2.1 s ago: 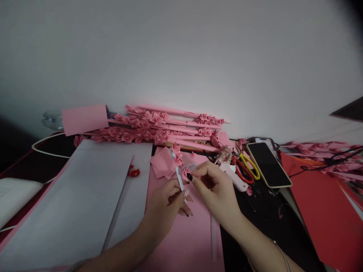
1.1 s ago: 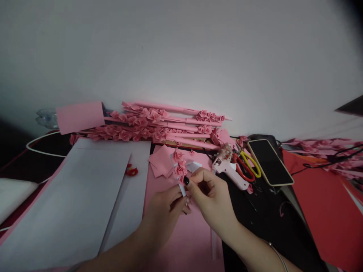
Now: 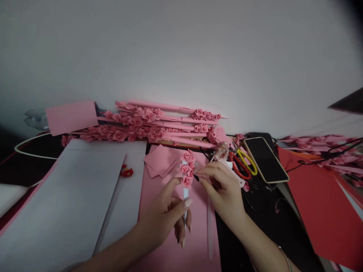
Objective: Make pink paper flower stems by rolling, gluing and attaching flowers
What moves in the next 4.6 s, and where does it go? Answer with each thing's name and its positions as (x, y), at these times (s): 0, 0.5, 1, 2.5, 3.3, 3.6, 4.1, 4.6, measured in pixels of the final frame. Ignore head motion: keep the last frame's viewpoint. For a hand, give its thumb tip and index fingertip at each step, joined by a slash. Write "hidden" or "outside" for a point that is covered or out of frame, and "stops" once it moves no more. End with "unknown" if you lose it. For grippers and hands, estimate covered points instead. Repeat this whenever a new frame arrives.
white paper stem with pink flowers: (187, 178) (187, 178) (188, 179) (186, 176) (178, 166) (176, 164) (173, 162) (171, 162)
pink hot glue gun: (226, 160) (226, 160) (226, 160) (226, 160) (222, 162) (222, 162) (225, 162) (252, 160)
left hand: (195, 198)/(189, 184) (192, 195)/(187, 179) (193, 197)/(186, 178) (193, 195)/(184, 176) (185, 186)/(180, 178) (184, 185)/(181, 191) (182, 182)/(176, 193) (184, 182)/(178, 193)
right hand: (203, 175)/(196, 174) (201, 177)/(193, 177) (200, 178)/(194, 179) (202, 179)/(195, 176) (223, 170)/(226, 155) (226, 170)/(229, 157) (230, 172)/(233, 160) (232, 165)/(234, 158)

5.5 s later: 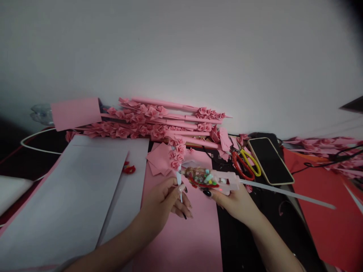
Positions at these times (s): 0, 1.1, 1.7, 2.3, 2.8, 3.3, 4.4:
white paper stem with pink flowers: (177, 161) (171, 158) (166, 156) (163, 155) (166, 157) (168, 158) (182, 168)
pink hot glue gun: (216, 181) (224, 168) (234, 154) (231, 163) stops
small pink paper flower: (192, 151) (192, 151) (192, 151) (192, 151) (193, 151) (194, 151) (187, 179)
left hand: (188, 186)/(183, 196) (185, 181)/(180, 189) (180, 177)/(176, 187) (178, 176)/(175, 184) (181, 179)/(178, 186) (183, 180)/(179, 186) (192, 192)/(186, 199)
right hand: (205, 190)/(199, 183) (219, 174)/(219, 172) (233, 165)/(239, 153) (218, 155)/(213, 153) (198, 149)/(193, 150) (199, 149)/(195, 152) (197, 183)/(192, 186)

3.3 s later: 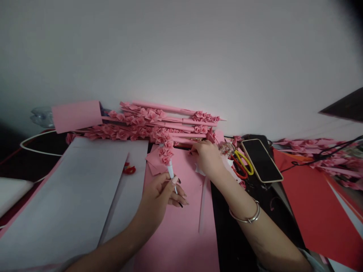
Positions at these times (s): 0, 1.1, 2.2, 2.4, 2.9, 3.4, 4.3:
white paper stem with pink flowers: (168, 158) (181, 167) (183, 168) (184, 168) (184, 169) (182, 167) (191, 172)
small pink paper flower: (191, 152) (186, 176) (188, 176) (188, 175) (188, 176) (188, 173) (193, 176)
left hand: (182, 178)/(178, 184) (190, 189)/(185, 196) (192, 192)/(188, 201) (191, 192)/(185, 202) (191, 192)/(185, 204) (187, 192)/(184, 199) (186, 192)/(179, 205)
right hand: (196, 150)/(192, 152) (195, 180)/(190, 183) (195, 180)/(190, 182) (195, 181)/(190, 182) (195, 181)/(189, 184) (196, 180)/(191, 178) (199, 177)/(193, 175)

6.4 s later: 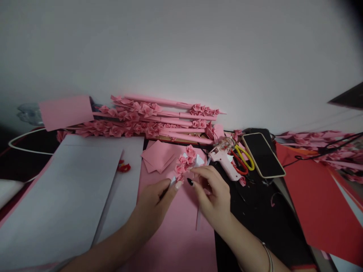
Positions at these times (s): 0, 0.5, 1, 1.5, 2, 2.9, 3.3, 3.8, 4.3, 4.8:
white paper stem with pink flowers: (182, 167) (180, 166) (180, 167) (181, 168) (181, 168) (186, 168) (180, 166) (184, 174) stops
left hand: (178, 184)/(165, 201) (181, 184)/(178, 203) (183, 189)/(179, 205) (183, 192)/(179, 206) (182, 191)/(178, 207) (180, 186)/(176, 198) (176, 185)/(175, 181) (181, 187)/(181, 188) (180, 187)/(185, 179) (179, 187)/(185, 179)
right hand: (194, 180)/(189, 172) (190, 182)/(186, 180) (190, 182)/(186, 184) (188, 183)/(185, 186) (188, 182)/(186, 187) (200, 177)/(193, 180) (202, 177)/(198, 181) (191, 183)/(185, 178) (190, 184)/(182, 181) (190, 185)/(181, 183)

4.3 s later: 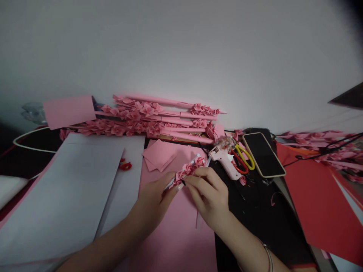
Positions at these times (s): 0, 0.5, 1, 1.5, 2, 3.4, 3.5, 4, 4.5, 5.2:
white paper stem with pink flowers: (184, 172) (185, 172) (185, 172) (177, 161) (154, 146) (176, 157) (177, 157) (176, 153) (181, 155) (178, 154)
pink hot glue gun: (223, 156) (223, 156) (223, 156) (223, 156) (223, 156) (224, 156) (225, 156) (226, 155) (233, 152) (258, 149)
left hand: (180, 185)/(186, 177) (180, 185)/(186, 177) (179, 184)/(185, 179) (175, 174)/(172, 182) (158, 158)/(160, 165) (181, 175)/(174, 181) (181, 175)/(174, 180) (180, 174)/(170, 182) (168, 171)/(168, 177) (165, 170)/(169, 173)
right hand: (190, 182)/(183, 179) (190, 183)/(182, 181) (190, 183)/(182, 182) (212, 170)/(209, 161) (214, 167)/(210, 158) (226, 168)/(234, 155) (227, 169)/(232, 156) (229, 170)/(236, 157) (237, 165)/(243, 154) (243, 169)/(243, 164)

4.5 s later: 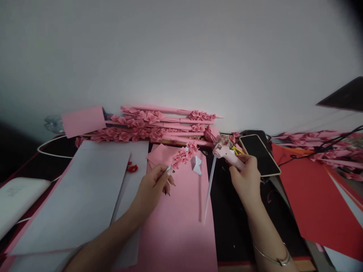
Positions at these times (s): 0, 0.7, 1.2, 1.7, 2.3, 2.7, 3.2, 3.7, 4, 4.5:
white paper stem with pink flowers: (181, 157) (179, 156) (174, 151) (156, 151) (160, 153) (169, 156) (169, 155) (163, 154) (169, 156) (180, 161)
pink hot glue gun: (227, 153) (247, 149) (242, 153) (213, 166) (217, 162) (209, 169) (255, 146) (268, 149) (255, 155) (222, 168)
small pink paper scrap: hidden (220, 145) (220, 145) (179, 166) (183, 187) (188, 186) (227, 148) hidden hidden hidden
left hand: (170, 171)/(170, 177) (167, 171)/(171, 173) (169, 167)/(169, 172) (176, 172)/(169, 175) (180, 182)/(167, 179) (181, 189)/(170, 185) (184, 188)/(176, 186) (180, 181)/(172, 182) (176, 178)/(166, 183) (172, 176)/(169, 184)
right hand: (232, 165)/(238, 155) (237, 168)/(237, 164) (238, 165)/(234, 163) (210, 179)/(204, 176) (208, 171)/(207, 169) (193, 185)/(195, 177) (232, 150)/(238, 148) (245, 149)/(247, 148) (231, 160)/(236, 166) (212, 177)/(214, 179)

